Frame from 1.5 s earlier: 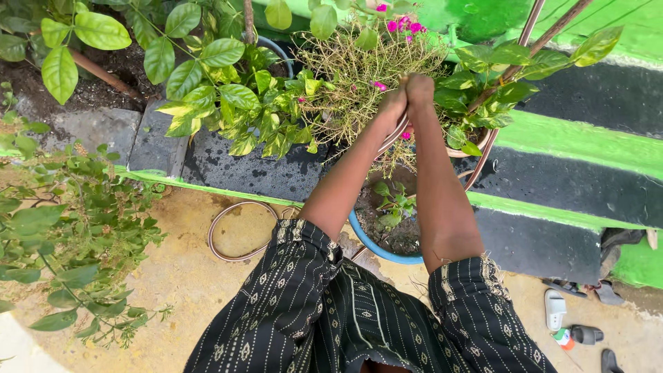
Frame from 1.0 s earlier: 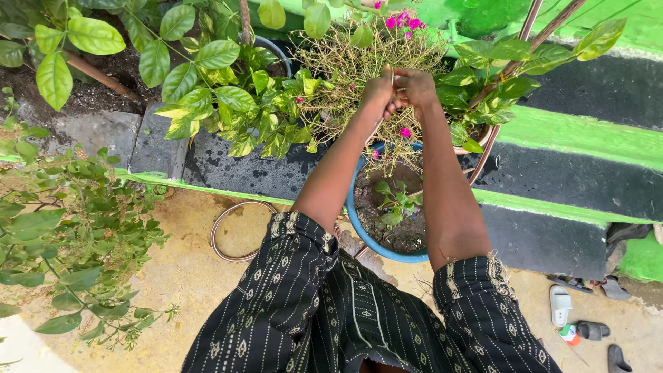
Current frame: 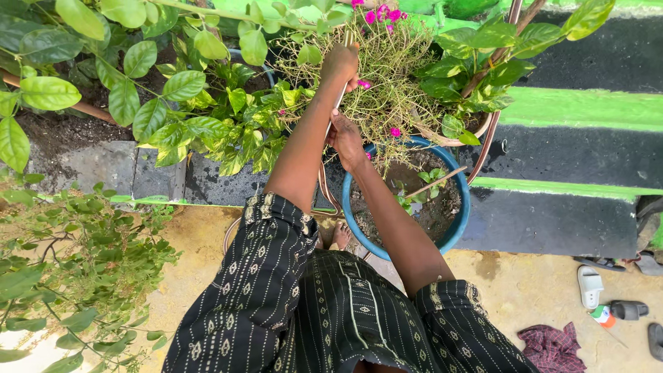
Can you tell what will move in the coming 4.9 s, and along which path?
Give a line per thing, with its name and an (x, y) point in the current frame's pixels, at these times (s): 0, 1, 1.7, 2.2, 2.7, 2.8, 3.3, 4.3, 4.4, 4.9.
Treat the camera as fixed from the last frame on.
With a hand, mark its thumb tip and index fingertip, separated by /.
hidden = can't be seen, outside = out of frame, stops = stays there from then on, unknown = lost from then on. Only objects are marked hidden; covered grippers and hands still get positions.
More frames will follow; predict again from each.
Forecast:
brown striped garden hose: (340, 100) (324, 117) (347, 190) (345, 218) (347, 227) (346, 228) (335, 239) (305, 223) (296, 221) (263, 178)
left hand: (355, 40)/(355, 65) (348, 64)/(342, 82) (438, 74)/(431, 82) (451, 98)/(440, 105) (453, 115)/(442, 121) (450, 117)/(438, 123) (432, 146)/(419, 149) (358, 101)/(349, 109) (345, 96)/(338, 105) (277, 78)/(281, 89)
right hand: (334, 112)/(322, 119) (319, 119)/(308, 125) (379, 121)/(368, 119) (379, 135)/(376, 134) (384, 145)/(375, 145) (381, 147)/(374, 148) (362, 163)/(352, 163) (313, 157)/(302, 155) (301, 155)/(291, 154) (259, 142)/(244, 152)

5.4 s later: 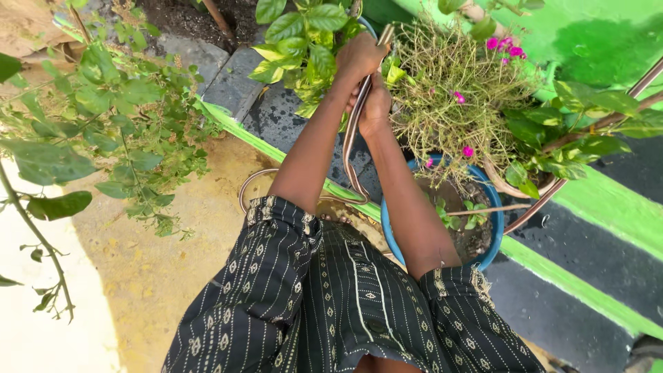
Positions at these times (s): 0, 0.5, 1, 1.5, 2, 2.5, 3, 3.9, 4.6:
brown striped garden hose: (353, 122) (348, 115) (347, 114) (353, 118) (388, 136) (424, 143) (430, 154) (446, 143) (458, 141)
left hand: (387, 46)/(375, 56) (362, 38)/(353, 54) (358, 34)/(352, 51) (366, 37)/(361, 53) (421, 60)/(414, 61) (476, 85)/(469, 87) (448, 112)/(450, 131) (444, 152)/(432, 158) (454, 145)/(436, 168)
right hand: (377, 70)/(361, 80) (362, 58)/(346, 76) (357, 58)/(346, 75) (366, 60)/(354, 80) (417, 83)/(400, 103) (466, 105)/(446, 119) (480, 108)/(460, 112) (480, 107)/(459, 108) (488, 110)/(466, 109)

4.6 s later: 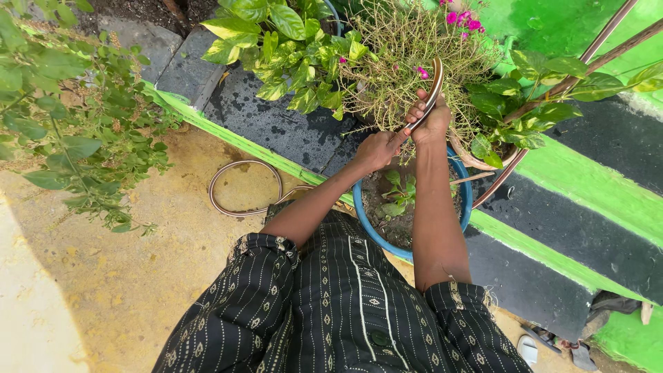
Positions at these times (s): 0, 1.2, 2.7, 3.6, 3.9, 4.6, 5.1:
brown striped garden hose: (413, 125) (417, 126) (395, 118) (338, 82) (335, 79) (394, 115) (456, 115)
left hand: (408, 130)/(393, 154) (410, 133)/(391, 156) (398, 123)/(387, 144) (335, 86)/(332, 114) (329, 85)/(334, 114) (376, 121)/(372, 153) (454, 119)/(434, 147)
right hand: (442, 93)/(421, 92) (444, 98)/(422, 96) (415, 67)/(395, 76) (351, 22)/(328, 39) (352, 3)/(328, 27) (428, 56)/(419, 58) (477, 93)/(472, 91)

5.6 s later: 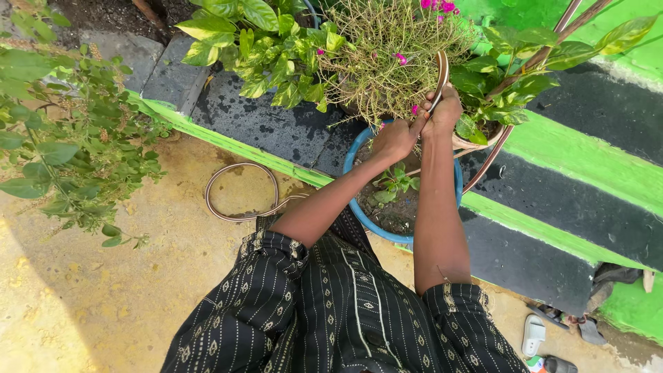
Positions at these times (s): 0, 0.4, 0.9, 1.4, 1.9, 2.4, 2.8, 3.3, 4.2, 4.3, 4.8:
brown striped garden hose: (432, 108) (428, 109) (426, 108) (425, 104) (424, 105) (424, 106) (424, 106) (426, 108) (425, 123) (424, 126) (414, 179)
left hand: (426, 116)/(410, 143) (422, 114)/(409, 142) (421, 113)/(408, 137) (419, 110)/(407, 137) (418, 111)/(405, 137) (418, 113)/(402, 138) (418, 114)/(402, 140) (419, 116)/(402, 143) (418, 134)/(401, 161) (417, 138)/(401, 163) (405, 187)/(381, 206)
right hand: (447, 86)/(442, 87) (443, 86)/(439, 86) (440, 83)/(436, 84) (439, 80)/(435, 82) (439, 80)/(434, 81) (436, 82)/(433, 83) (438, 83)/(434, 86) (439, 86)/(435, 88) (437, 104)/(432, 105) (436, 107)/(431, 109) (435, 148)/(424, 153)

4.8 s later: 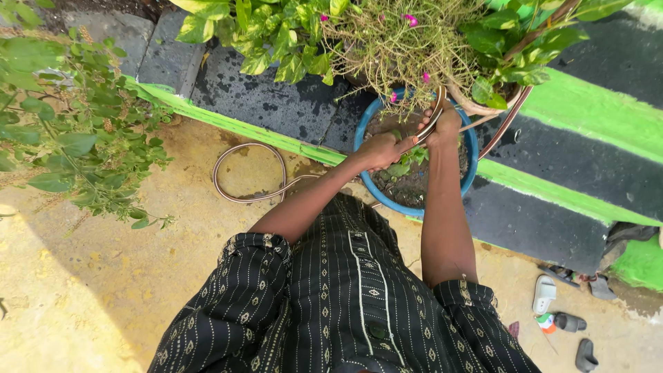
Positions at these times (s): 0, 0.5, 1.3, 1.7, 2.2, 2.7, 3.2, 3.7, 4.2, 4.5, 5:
brown striped garden hose: (425, 132) (419, 154) (436, 89) (445, 103) (463, 129) (504, 125) (508, 137) (518, 126) (520, 116) (521, 118) (512, 98)
left hand: (416, 138)/(391, 161) (414, 163)/(386, 183) (437, 98)/(418, 123) (447, 112)/(431, 142) (470, 138)/(462, 166) (509, 138)/(504, 167) (512, 138)/(515, 166) (530, 121)/(503, 151) (532, 125)/(507, 155) (529, 122)/(504, 154) (520, 107)/(505, 139)
right hand: (446, 98)/(434, 104) (437, 123)/(423, 127) (449, 39)/(434, 50) (445, 58)/(435, 72) (439, 88)/(431, 99) (480, 65)/(471, 77) (479, 81)/(473, 93) (515, 60)/(505, 79) (521, 66)/(511, 83) (518, 62)/(511, 78) (501, 35)/(493, 57)

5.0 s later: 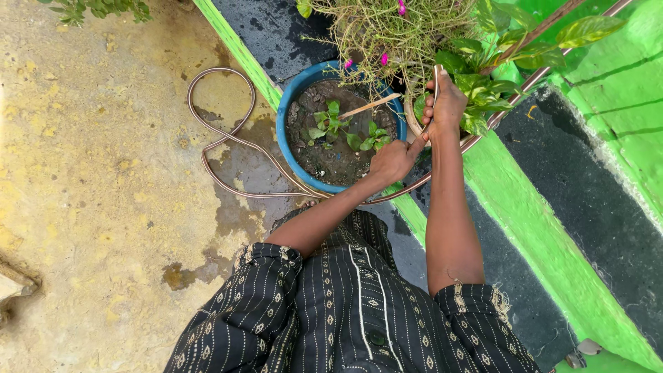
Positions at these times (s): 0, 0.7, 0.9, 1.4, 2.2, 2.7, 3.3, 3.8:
brown striped garden hose: (427, 128) (416, 138) (413, 142) (409, 145) (413, 150) (428, 155) stops
left hand: (426, 136)/(407, 163) (418, 142)/(396, 165) (415, 146)/(394, 165) (409, 148)/(390, 178) (415, 151)/(391, 180) (426, 161)/(397, 178) (430, 166)/(398, 186) (426, 165)/(394, 188)
right hand: (444, 70)/(431, 87) (421, 94)/(414, 109) (416, 99)/(409, 114) (406, 105)/(401, 121) (418, 108)/(410, 123) (454, 117)/(440, 131) (463, 122)/(449, 138) (464, 119)/(449, 134)

